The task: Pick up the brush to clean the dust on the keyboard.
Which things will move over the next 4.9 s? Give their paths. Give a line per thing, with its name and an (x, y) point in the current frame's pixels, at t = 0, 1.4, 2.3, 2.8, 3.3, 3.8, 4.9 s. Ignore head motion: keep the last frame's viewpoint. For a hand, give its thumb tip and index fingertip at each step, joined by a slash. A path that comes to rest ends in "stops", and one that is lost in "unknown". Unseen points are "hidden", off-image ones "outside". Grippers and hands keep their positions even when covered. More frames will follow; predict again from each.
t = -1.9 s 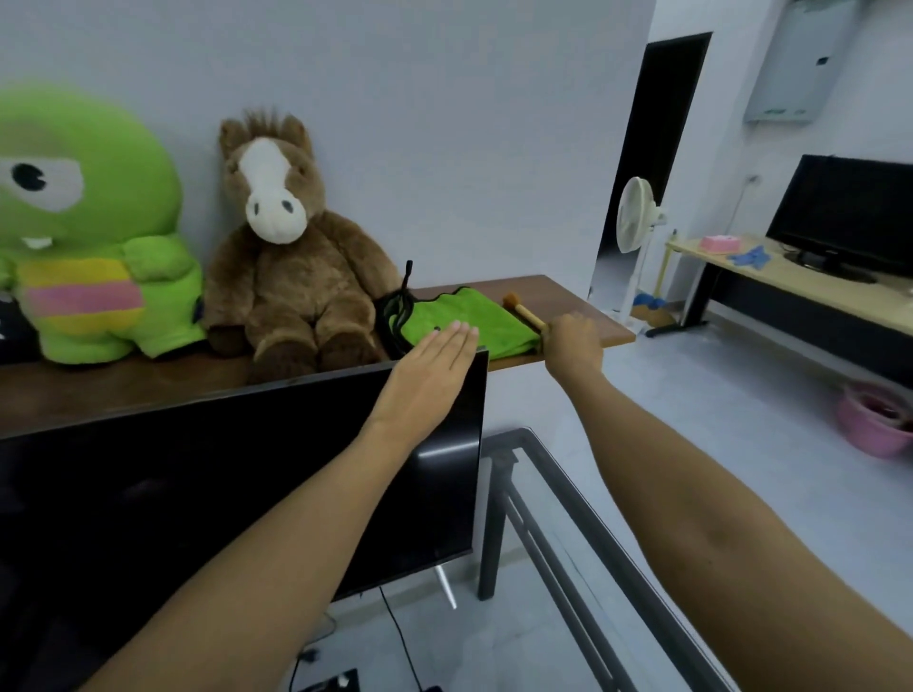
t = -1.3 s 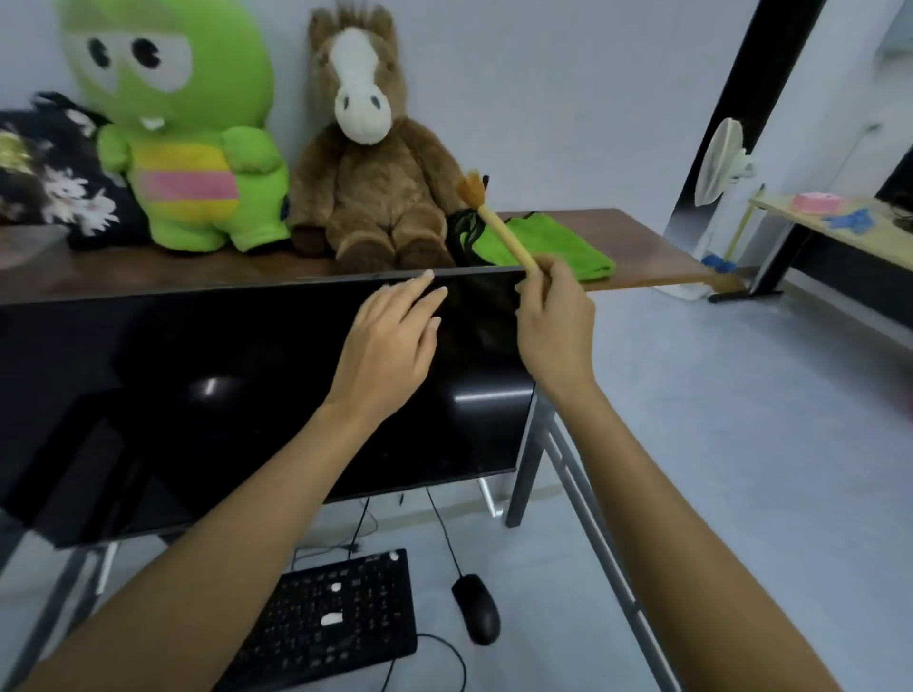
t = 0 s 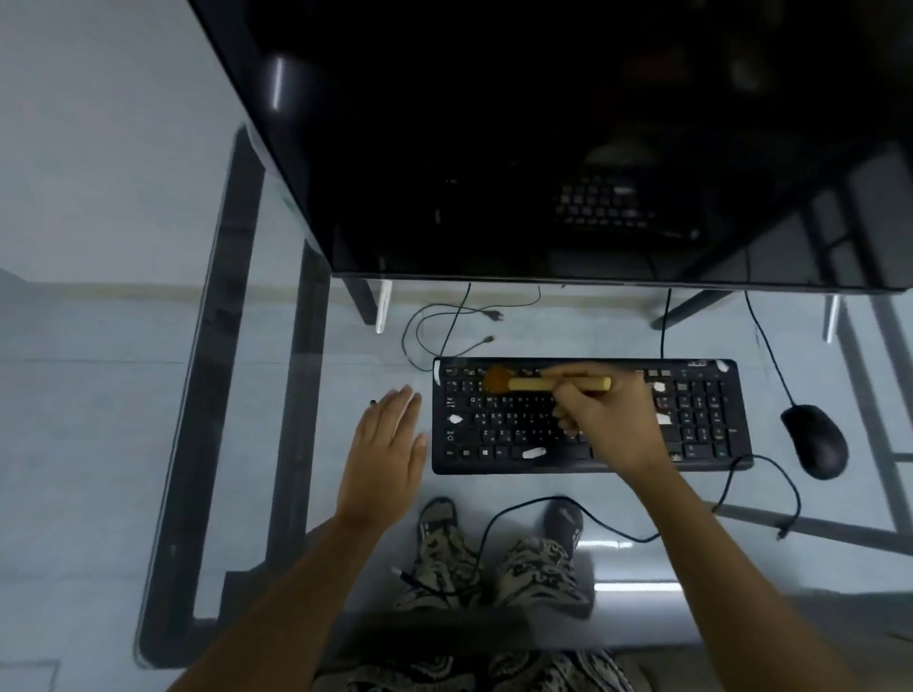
yellow-handled brush: (542, 382) (510, 449) (535, 454) (631, 389) (637, 472) (647, 465) (681, 484)
left hand: (421, 428)/(417, 399) (422, 437)/(422, 401) (425, 438)/(416, 394) (517, 444)/(505, 395) (542, 439)/(532, 382) (542, 429)/(531, 385) (578, 425)/(565, 383)
right hand: (564, 382)/(550, 375) (517, 445)/(499, 442) (534, 438)/(517, 439) (629, 392)/(608, 379) (631, 461)/(608, 463) (646, 464)/(622, 463) (684, 498)/(649, 492)

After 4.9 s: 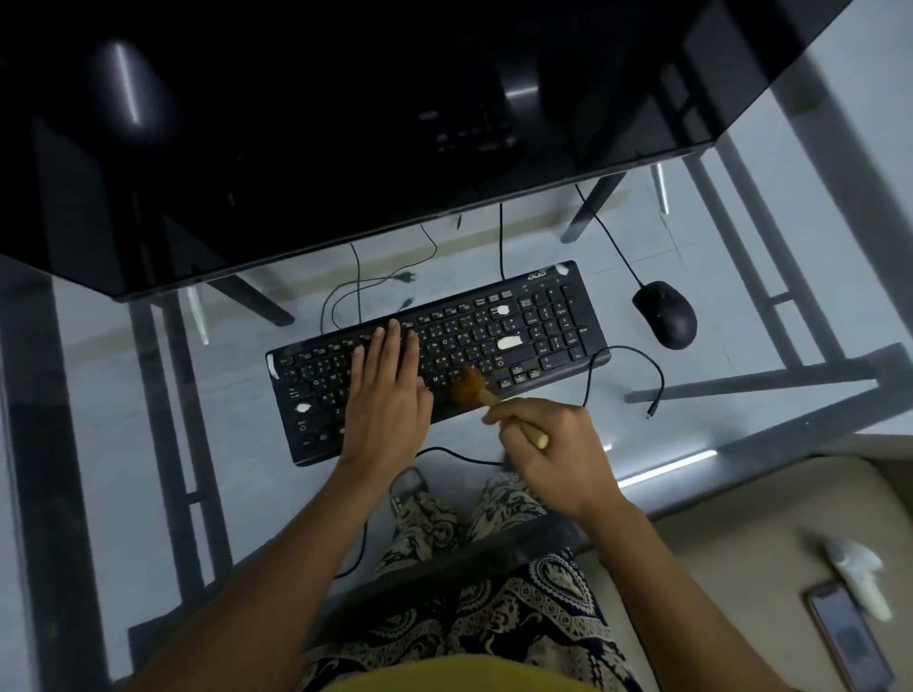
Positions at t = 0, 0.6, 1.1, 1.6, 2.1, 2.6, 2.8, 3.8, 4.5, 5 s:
yellow-handled brush: (498, 407) (526, 412) (624, 339) (590, 293) (622, 321) (638, 319) (633, 303) (463, 303) (362, 426) (420, 322)
left hand: (418, 376)/(406, 336) (454, 379)/(434, 333) (465, 379)/(434, 337) (477, 377)/(444, 323) (471, 400)/(440, 344) (497, 413)/(468, 380) (493, 437)/(469, 405) (381, 455)/(349, 424) (319, 485)/(297, 447) (321, 470)/(310, 429)
right hand: (509, 418)/(484, 421) (539, 416)/(513, 425) (627, 344)/(602, 347) (597, 302)/(572, 311) (620, 314)/(617, 340) (645, 318)/(627, 332) (634, 307)/(618, 320) (478, 309)/(455, 315) (372, 410)/(350, 425) (419, 328)/(405, 327)

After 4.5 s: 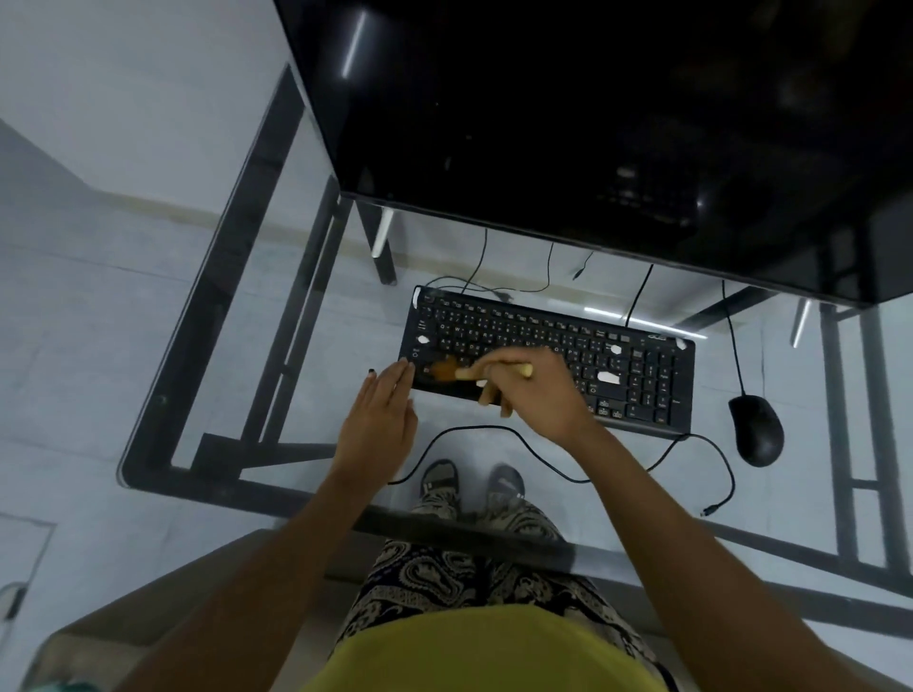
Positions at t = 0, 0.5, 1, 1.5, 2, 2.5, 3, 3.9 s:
yellow-handled brush: (479, 371) (561, 319) (554, 396) (606, 440) (646, 438) (704, 403) (833, 448) (883, 488)
left hand: (407, 403)/(405, 366) (421, 391)/(423, 358) (472, 374)/(480, 331) (503, 371)/(508, 335) (556, 378)/(566, 334) (636, 373)/(640, 328) (821, 404)/(825, 368) (882, 451)/(888, 405)
right hand: (493, 363)/(471, 365) (558, 323)/(544, 317) (555, 400)/(539, 408) (609, 439)/(594, 438) (672, 444)/(649, 441) (739, 433)/(717, 421) (848, 488)/(859, 469) (882, 504)/(905, 500)

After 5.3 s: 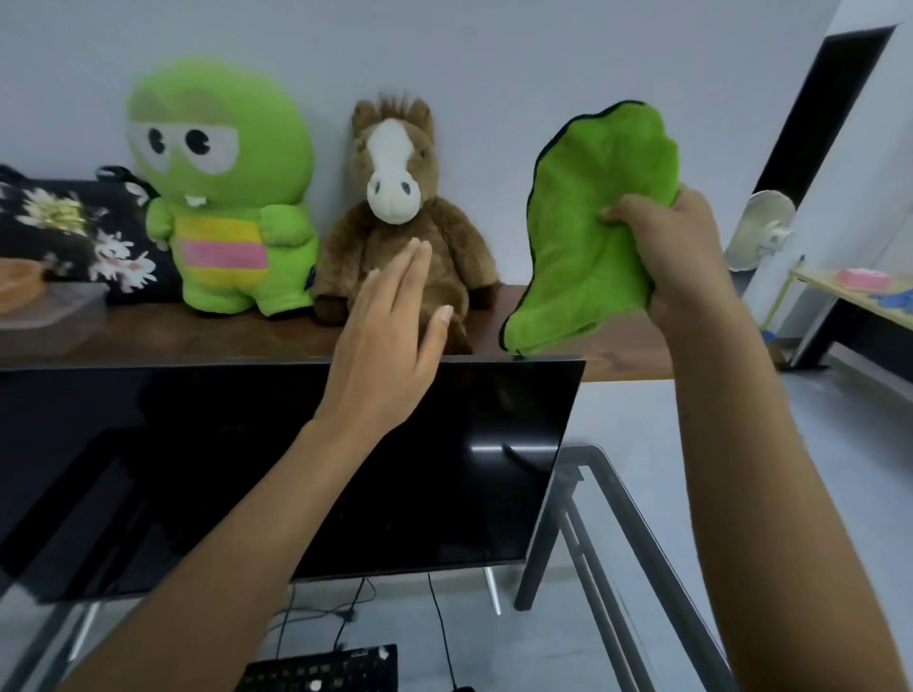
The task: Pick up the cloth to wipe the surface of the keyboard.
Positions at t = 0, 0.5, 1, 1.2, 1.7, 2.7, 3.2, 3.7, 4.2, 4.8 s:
green cloth: (592, 228) (271, 514) outside outside outside outside outside outside outside outside
left hand: (441, 303)/(422, 243) (155, 529)/(158, 482) outside outside outside outside outside outside outside outside
right hand: (607, 214)/(601, 185) (267, 511)/(298, 469) outside outside/(167, 680) outside outside outside (190, 689)/(204, 667) outside outside

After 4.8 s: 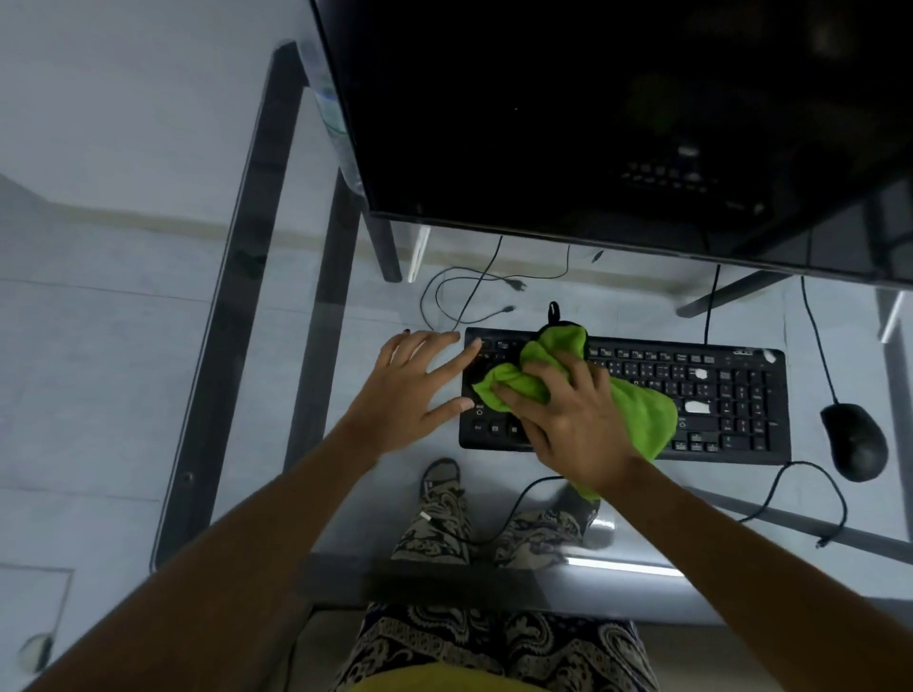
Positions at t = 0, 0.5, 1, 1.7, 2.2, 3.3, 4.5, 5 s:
green cloth: (582, 399) (573, 426) (563, 438) (545, 384) (561, 388) (651, 458) (744, 424) (747, 422)
left hand: (471, 397)/(472, 339) (477, 436)/(472, 330) (480, 433)/(468, 319) (485, 427)/(454, 313) (487, 422)/(467, 316) (493, 423)/(490, 328) (566, 391)/(529, 340) (560, 387)/(529, 337)
right hand: (525, 408)/(502, 377) (517, 420)/(504, 392) (509, 430)/(488, 409) (498, 352)/(497, 336) (513, 338)/(517, 318) (579, 454)/(562, 441) (734, 372)/(744, 351) (754, 373)/(771, 356)

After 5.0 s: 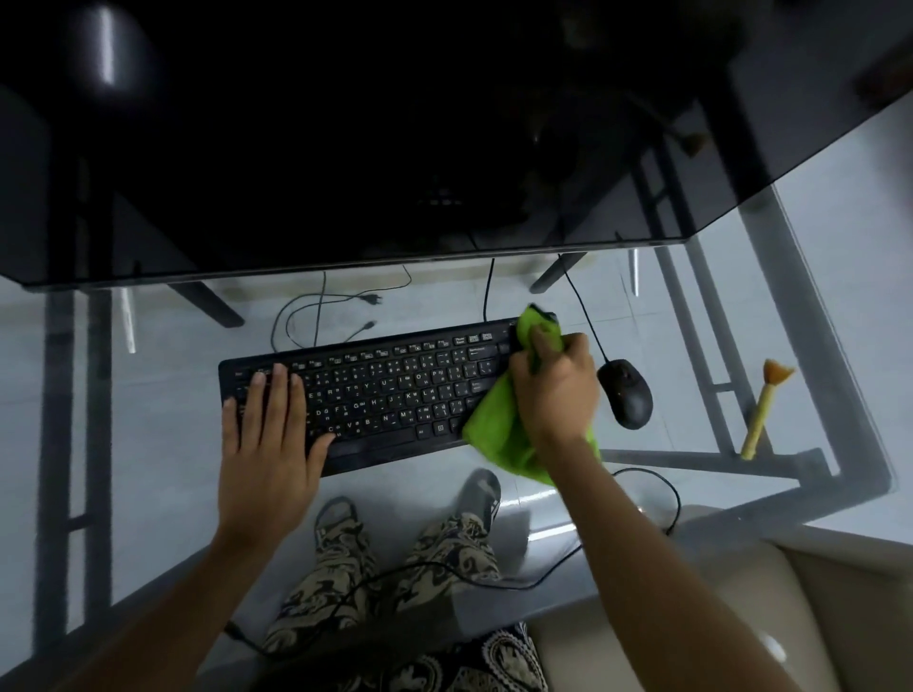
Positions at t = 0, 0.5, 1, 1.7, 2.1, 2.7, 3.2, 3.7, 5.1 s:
green cloth: (525, 407) (507, 400) (530, 378) (457, 433) (455, 444) (449, 460) (443, 465) (527, 454) (551, 407)
left hand: (327, 428)/(287, 381) (325, 429)/(288, 382) (326, 429)/(288, 380) (275, 431)/(255, 380) (284, 432)/(257, 379) (275, 434)/(267, 380) (289, 436)/(275, 384) (274, 429)/(265, 381) (463, 445)/(416, 329)
right hand: (519, 358)/(533, 338) (495, 351)/(506, 323) (521, 312)/(536, 305) (387, 463)/(358, 448) (395, 466)/(361, 443) (379, 483)/(349, 471) (377, 460)/(357, 432) (477, 424)/(469, 395) (537, 348)/(546, 326)

